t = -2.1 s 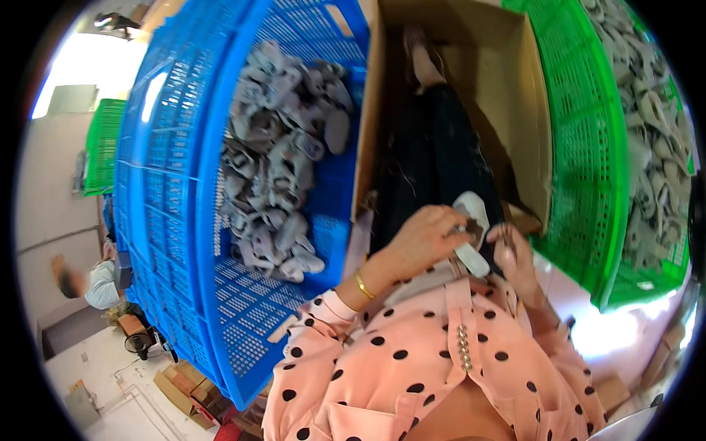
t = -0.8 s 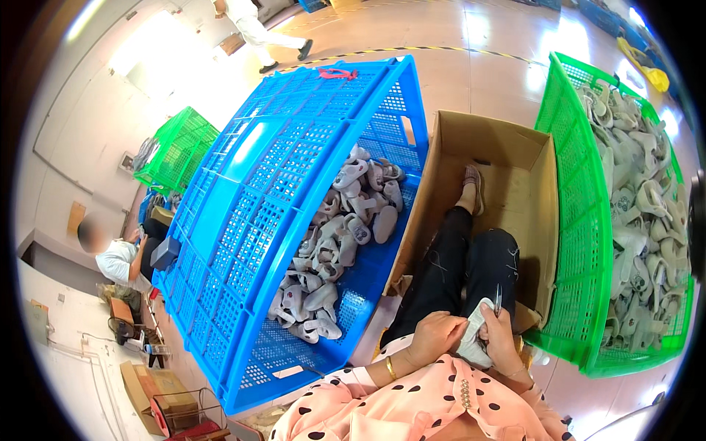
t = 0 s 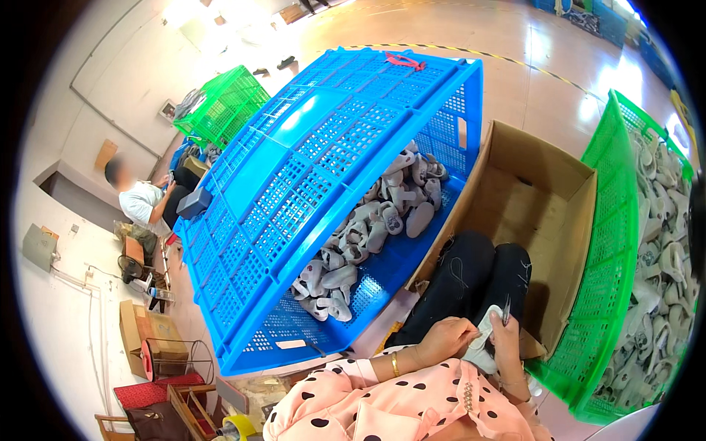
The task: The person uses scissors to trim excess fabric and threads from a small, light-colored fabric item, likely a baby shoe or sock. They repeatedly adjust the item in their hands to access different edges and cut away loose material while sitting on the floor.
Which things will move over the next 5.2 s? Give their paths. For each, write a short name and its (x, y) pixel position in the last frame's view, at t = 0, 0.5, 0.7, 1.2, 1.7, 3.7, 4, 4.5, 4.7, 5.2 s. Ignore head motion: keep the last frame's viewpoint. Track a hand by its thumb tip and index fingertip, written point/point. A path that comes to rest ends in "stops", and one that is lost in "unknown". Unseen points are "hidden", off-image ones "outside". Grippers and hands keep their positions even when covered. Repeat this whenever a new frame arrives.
small metal thread snips: (506, 311) (505, 325) (496, 328) (486, 326) (514, 309) (507, 316) (496, 313) (504, 323) (498, 325) (496, 325)
left hand: (477, 335)/(471, 331) (477, 317)/(473, 317) (475, 318)/(474, 319) (474, 316)/(472, 319) (462, 296)/(470, 292) (485, 314)/(484, 312) (477, 310)/(480, 305) (477, 311)/(479, 312) stops
right hand: (492, 311)/(492, 320) (495, 330)/(510, 329) (490, 334)/(511, 337) (483, 333)/(504, 334) (501, 310)/(510, 306) (506, 321)/(518, 325) (492, 318)/(495, 305) (492, 328)/(513, 327) stops

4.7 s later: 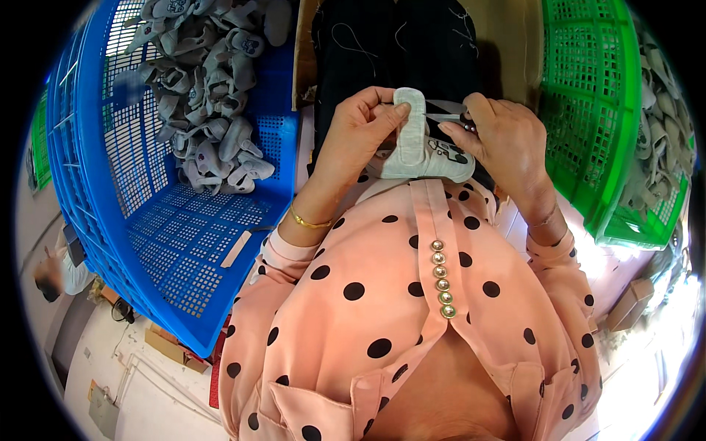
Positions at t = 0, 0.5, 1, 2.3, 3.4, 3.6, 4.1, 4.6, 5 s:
small metal thread snips: (451, 114) (448, 115) (444, 117) (447, 118) (448, 118) (448, 118) (445, 123) (426, 106) (456, 85)
right hand: (446, 126)/(476, 117) (449, 124)/(478, 119) (439, 131)/(472, 125) (443, 131)/(480, 134) (451, 130)/(483, 128) (451, 131)/(481, 129) (447, 130)/(477, 128) (435, 113)/(449, 98) (459, 97)/(472, 84)

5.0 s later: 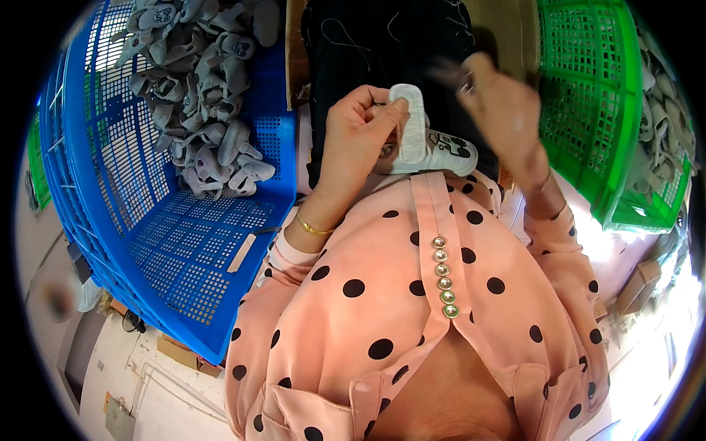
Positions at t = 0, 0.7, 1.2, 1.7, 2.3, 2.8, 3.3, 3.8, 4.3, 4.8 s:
light grey fabric baby shoe: (422, 148) (420, 147) (420, 147) (394, 82) (430, 150) (417, 141) (421, 133) stops
small metal thread snips: (452, 75) (440, 109) (434, 88) (466, 91) (488, 62) (461, 70) (464, 74) (453, 80) (450, 89) (456, 88)
left hand: (405, 101)/(404, 105) (399, 101)/(399, 104) (405, 120)/(409, 110) (417, 118)/(402, 97) (433, 122)/(425, 108) (391, 68)/(399, 73) (408, 76)/(409, 74) (415, 93)/(418, 87) (421, 108)/(423, 97) (417, 96)/(416, 81)
right hand: (457, 88)/(468, 73) (434, 119)/(473, 114) (420, 100)/(430, 91) (426, 114)/(460, 100) (456, 71)/(452, 93) (436, 80)/(429, 94) (438, 73)/(434, 81) (436, 94)/(481, 87) (441, 97)/(477, 96) (437, 93)/(444, 90)

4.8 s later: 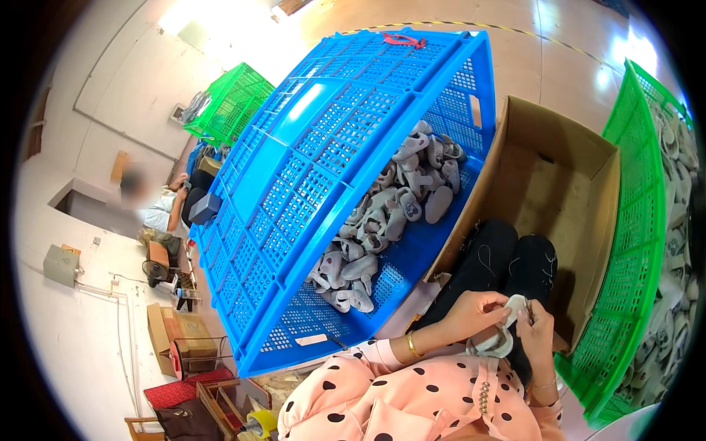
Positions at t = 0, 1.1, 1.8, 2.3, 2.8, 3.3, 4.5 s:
light grey fabric baby shoe: (496, 333) (499, 332) (493, 337) (486, 340) stops
small metal thread snips: (528, 314) (525, 312) (515, 324) (518, 318) (508, 331) stops
left hand: (505, 311)/(509, 302) (505, 314)/(493, 316) (500, 322)/(490, 323) stops
right hand: (516, 313)/(521, 313) (514, 311)/(522, 317) (503, 327)/(514, 327) (501, 323)/(503, 327) (500, 339)/(525, 337) (496, 335)/(520, 334) (500, 333)/(517, 335)

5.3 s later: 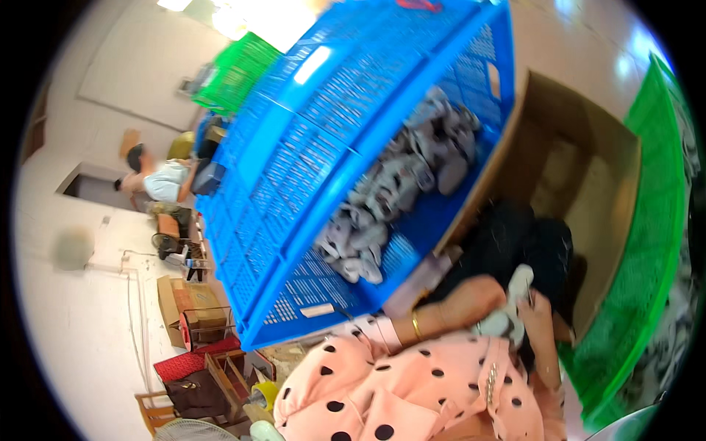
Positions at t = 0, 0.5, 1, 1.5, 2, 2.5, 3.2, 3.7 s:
light grey fabric baby shoe: (505, 316) (504, 321) (495, 315) (500, 316) (499, 316) (500, 318) (505, 314) (532, 286)
small metal thread snips: (529, 295) (533, 291) (534, 291) (533, 301) (530, 298) (526, 300) (533, 301) (555, 292)
left hand: (498, 305)/(500, 300) (504, 306)/(511, 292) (492, 259)/(494, 255) (515, 286)/(513, 292) (512, 285)/(506, 294) (511, 287)/(510, 295) (512, 288)/(510, 298) (521, 301)/(525, 293)
right hand: (517, 299)/(517, 300) (520, 292)/(514, 299) (519, 294)/(515, 305) (519, 297)/(524, 299) (523, 304)/(546, 310) (521, 304)/(541, 313) (514, 300)/(530, 289) (540, 286)/(545, 280)

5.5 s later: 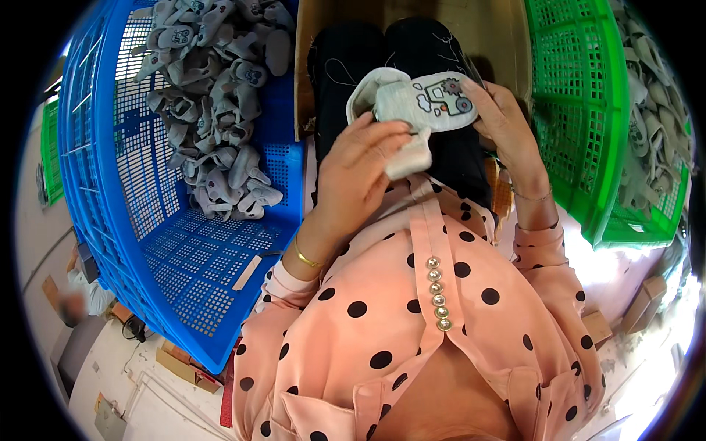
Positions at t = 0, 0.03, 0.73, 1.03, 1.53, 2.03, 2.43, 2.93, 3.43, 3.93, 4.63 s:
light grey fabric baby shoe: (417, 106) (416, 110) (411, 154) (417, 157) (425, 167) (405, 193) (404, 187) (403, 203) (407, 208) (407, 208) (419, 214)
small metal thread snips: (472, 75) (474, 77) (477, 128) (477, 148) (485, 145) (436, 157) (434, 153) (442, 162) (421, 168) (418, 167) (442, 163)
left hand: (396, 158)/(406, 140) (398, 165)/(411, 145) (424, 177)/(431, 162) (396, 219)/(400, 197) (394, 166)/(398, 155) (393, 170)/(396, 165) (387, 162)/(395, 159) (396, 175)/(405, 171) (389, 180)/(398, 173) (392, 180)/(399, 174) (408, 175)/(405, 166)
right hand: (462, 84)/(452, 101) (460, 84)/(450, 100) (446, 155)/(444, 120) (456, 158)/(449, 130) (467, 148)/(471, 119) (419, 164)/(423, 160) (418, 156)/(422, 146) (416, 170)/(419, 155) (415, 180)/(445, 167) (416, 177)/(443, 167) (420, 172)/(425, 161)

